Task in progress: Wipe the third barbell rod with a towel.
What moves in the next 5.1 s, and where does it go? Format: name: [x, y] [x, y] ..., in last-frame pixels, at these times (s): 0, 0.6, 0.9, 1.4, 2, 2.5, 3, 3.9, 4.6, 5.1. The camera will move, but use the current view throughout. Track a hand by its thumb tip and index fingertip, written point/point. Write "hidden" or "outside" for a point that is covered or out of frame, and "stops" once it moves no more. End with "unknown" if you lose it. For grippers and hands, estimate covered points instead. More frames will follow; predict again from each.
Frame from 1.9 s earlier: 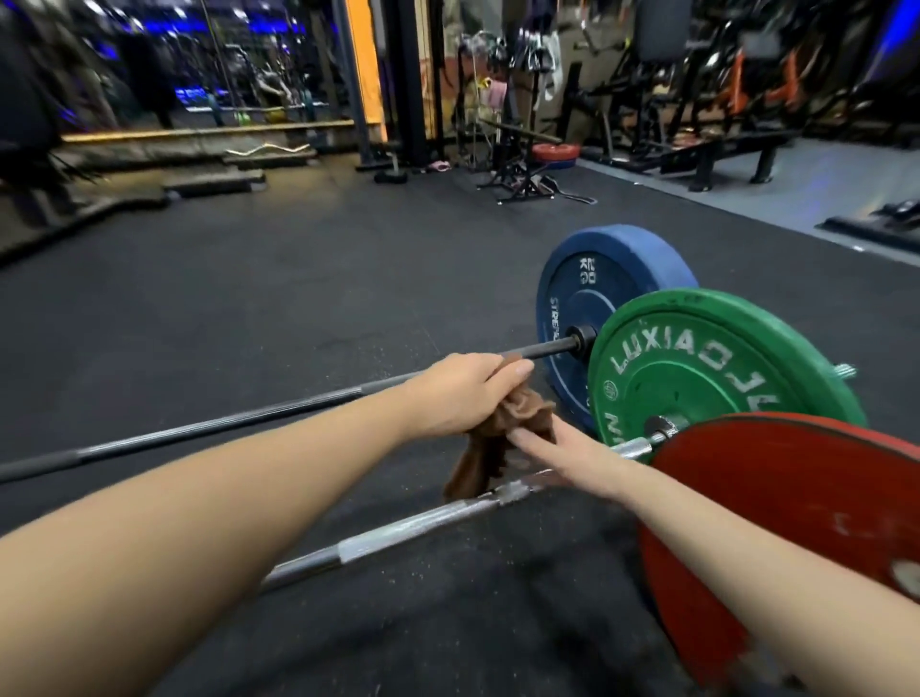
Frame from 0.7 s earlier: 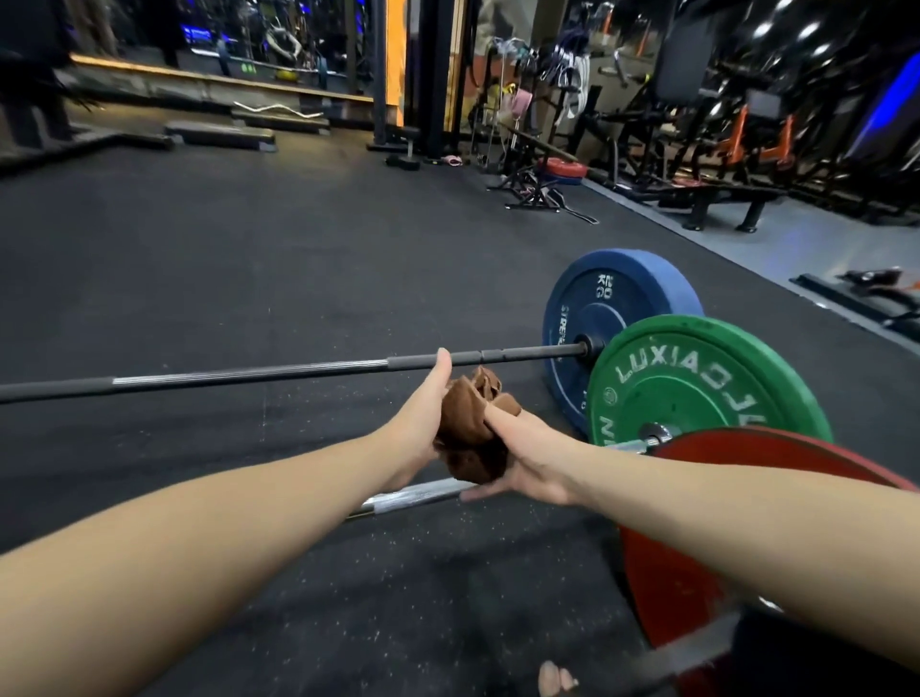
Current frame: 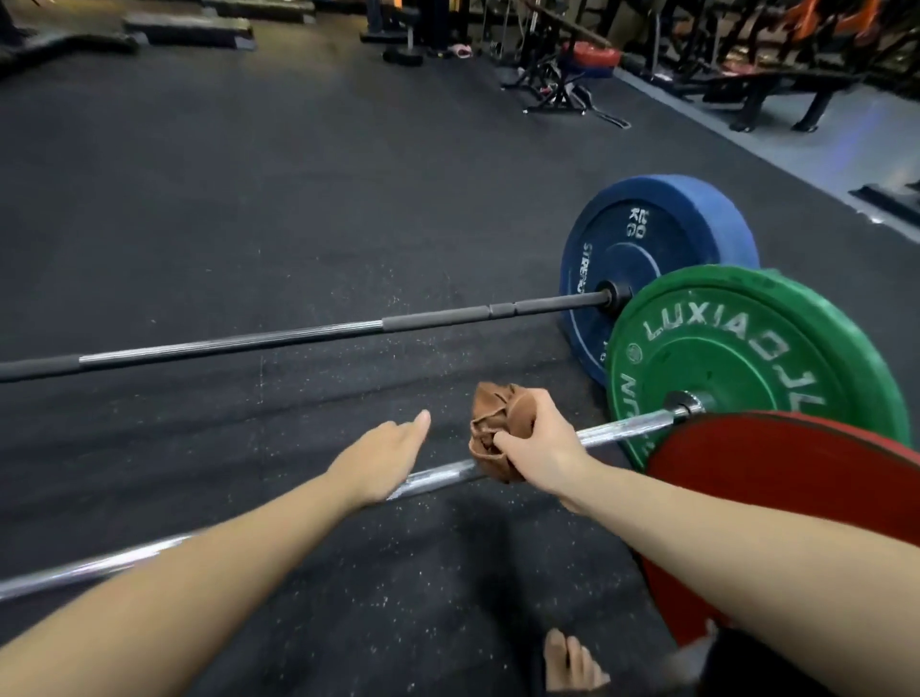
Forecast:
brown towel: [499, 428] [508, 342] [572, 280] [576, 292] [574, 294] [556, 299] [529, 296] [493, 302] [498, 305] [506, 302]
left hand: [419, 414]/[419, 444] [416, 329]/[417, 346] [416, 313]/[398, 308] [413, 321]/[394, 321] stops
right hand: [498, 433]/[515, 398] [504, 346]/[530, 323] [566, 285]/[605, 275] [578, 282]/[590, 276] [568, 281]/[596, 279] [547, 286]/[567, 281] [512, 284]/[533, 280] [477, 291]/[491, 286] [485, 290]/[500, 288] [492, 285]/[508, 281]

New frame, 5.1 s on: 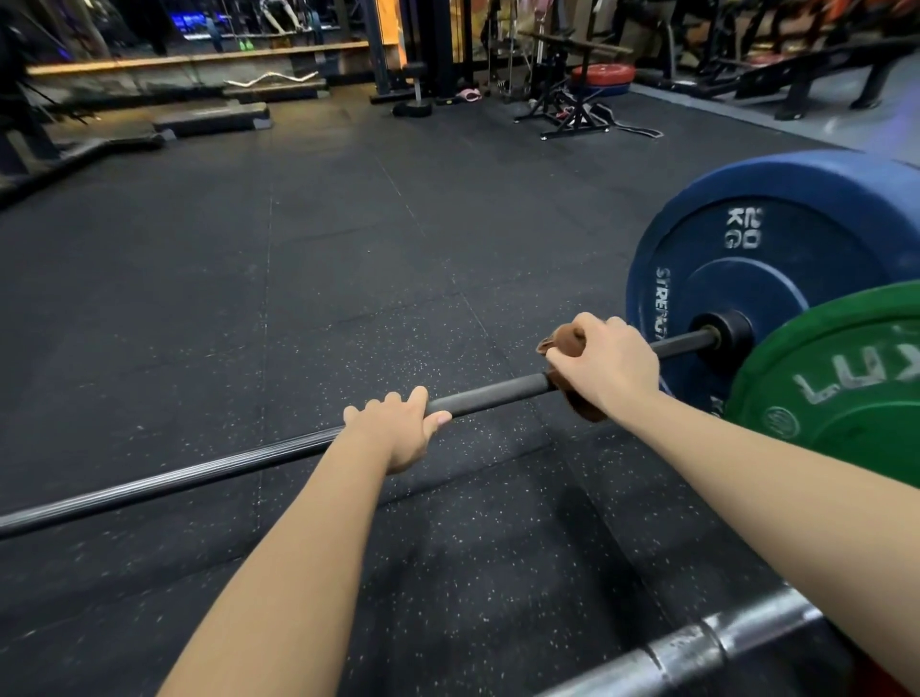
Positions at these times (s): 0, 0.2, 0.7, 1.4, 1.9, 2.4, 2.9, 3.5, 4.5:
brown towel: [574, 368] [557, 375] [532, 381] [507, 396] [510, 389] [509, 403] [532, 406] [451, 427] [490, 422]
left hand: [440, 405]/[412, 410] [440, 405]/[412, 409] [440, 404]/[412, 409] [439, 405]/[411, 407] [439, 406]/[411, 410] [442, 410]/[415, 408] [344, 455]/[317, 433] stops
right hand: [550, 346]/[573, 336] [538, 359]/[556, 348] [510, 367]/[534, 354] [486, 382]/[502, 361] [479, 374]/[503, 354] [490, 377]/[509, 358] [512, 371]/[539, 354] [426, 390]/[451, 369] [458, 379]/[486, 356]

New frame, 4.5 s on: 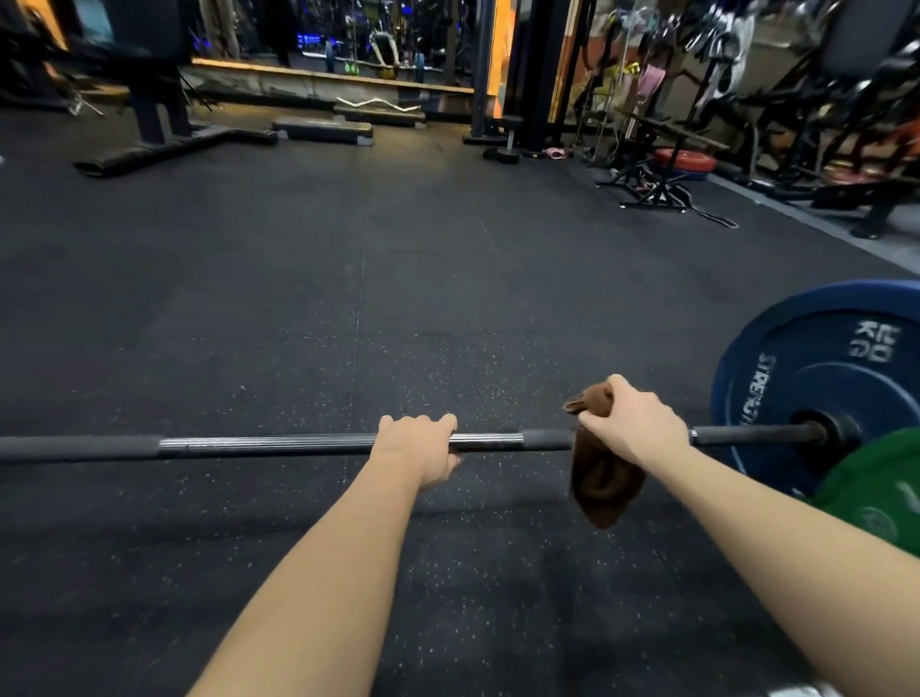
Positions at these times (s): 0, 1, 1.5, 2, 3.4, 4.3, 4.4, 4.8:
brown towel: [604, 457] [601, 445] [556, 434] [527, 459] [503, 454] [503, 452] [486, 451] [419, 455]
left hand: [461, 450]/[440, 432] [460, 453]/[435, 436] [460, 455]/[433, 433] [460, 454]/[432, 431] [368, 456]/[363, 437] [369, 452]/[366, 434] [370, 452]/[367, 433] [366, 454]/[361, 438]
right hand: [582, 412]/[607, 397] [582, 426]/[604, 409] [545, 422]/[566, 403] [502, 418]/[529, 405] [476, 410]/[503, 400] [477, 414]/[506, 401] [461, 413]/[491, 399] [400, 427]/[424, 404]

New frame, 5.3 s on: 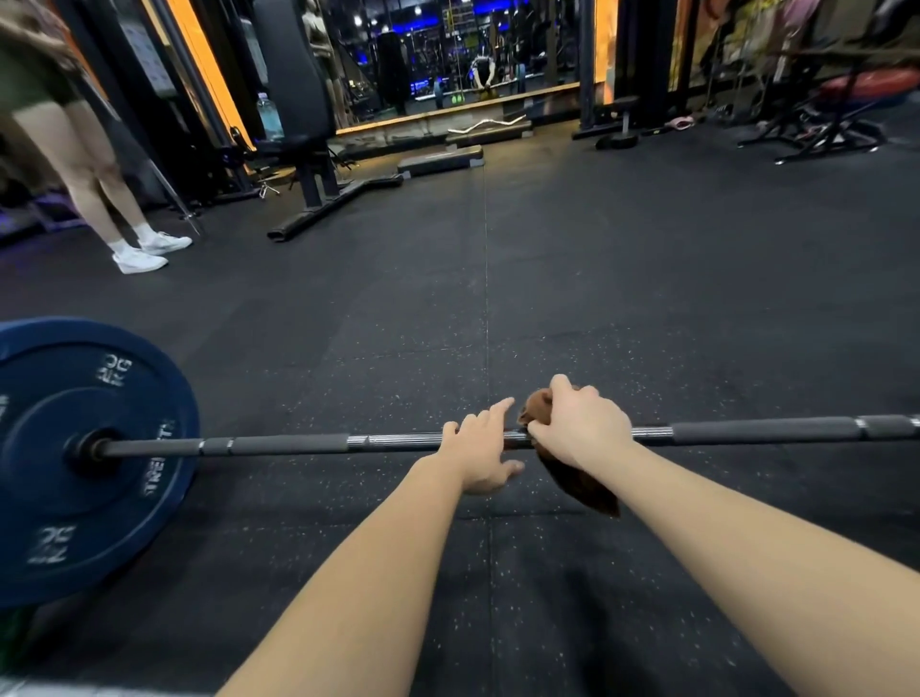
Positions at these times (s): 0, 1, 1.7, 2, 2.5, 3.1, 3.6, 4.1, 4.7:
brown towel: [561, 450] [586, 436] [462, 441] [550, 437] [460, 442] [434, 442] [387, 446] [424, 445] [390, 445]
left hand: [520, 462]/[507, 396] [577, 437]/[565, 393] [449, 420]/[430, 393] [542, 427]/[521, 391] [441, 420]/[430, 393] [424, 425]/[412, 397] [372, 422]/[364, 399] [416, 425]/[412, 398] [384, 433]/[379, 402]
right hand: [533, 419]/[561, 397] [602, 419]/[611, 428] [614, 423]/[603, 423] [614, 422]/[596, 419] [621, 432]/[589, 401] [439, 466]/[466, 425] [443, 445]/[468, 429] [447, 452]/[470, 435] [442, 442]/[466, 427]

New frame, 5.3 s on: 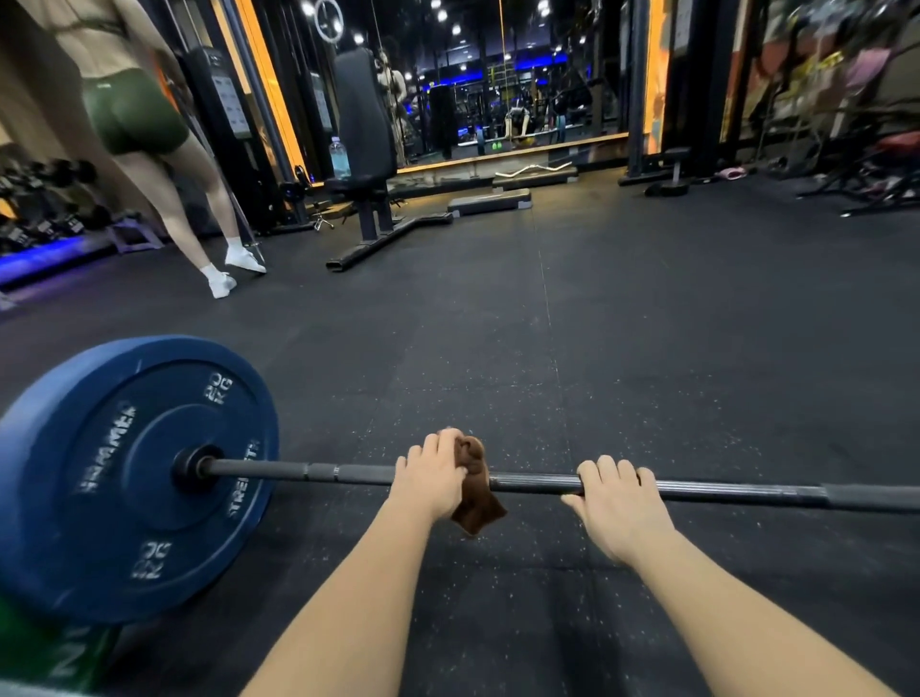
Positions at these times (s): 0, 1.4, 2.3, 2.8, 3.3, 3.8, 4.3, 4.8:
brown towel: [473, 486] [456, 484] [453, 482] [455, 484] [419, 482] [458, 481] [396, 479] [433, 479]
left hand: [462, 466]/[456, 436] [445, 464]/[447, 441] [440, 460]/[447, 434] [446, 469]/[447, 440] [403, 459]/[408, 432] [446, 471]/[449, 437] [383, 460]/[382, 432] [422, 461]/[421, 434]
right hand: [581, 525]/[605, 505] [483, 474]/[502, 472] stops

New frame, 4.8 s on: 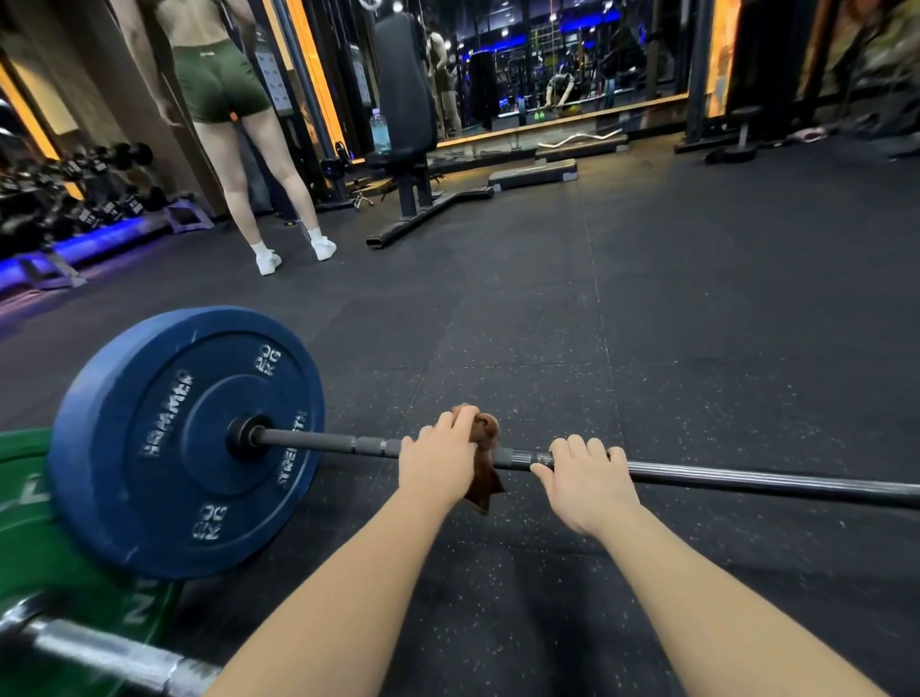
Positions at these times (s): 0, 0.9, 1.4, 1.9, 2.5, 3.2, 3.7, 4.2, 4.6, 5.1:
brown towel: [482, 458] [493, 466] [481, 472] [415, 447] [450, 456] [455, 451] [354, 441] [402, 445] [296, 439] [364, 447]
left hand: [470, 440]/[469, 411] [472, 463]/[482, 436] [468, 448]/[472, 422] [397, 425]/[394, 413] [438, 440]/[429, 418] [458, 458]/[452, 438] [364, 441]/[355, 428] [410, 443]/[404, 430] [300, 441]/[299, 430] [363, 446]/[367, 433]
right hand: [537, 462]/[557, 454] [540, 459]/[559, 458] [538, 464]/[558, 462] [537, 470]/[560, 466] [525, 469]/[556, 467] [519, 471]/[557, 470] [517, 471]/[561, 476] [468, 470]/[482, 458] [474, 467]/[485, 457] [476, 465]/[485, 460]

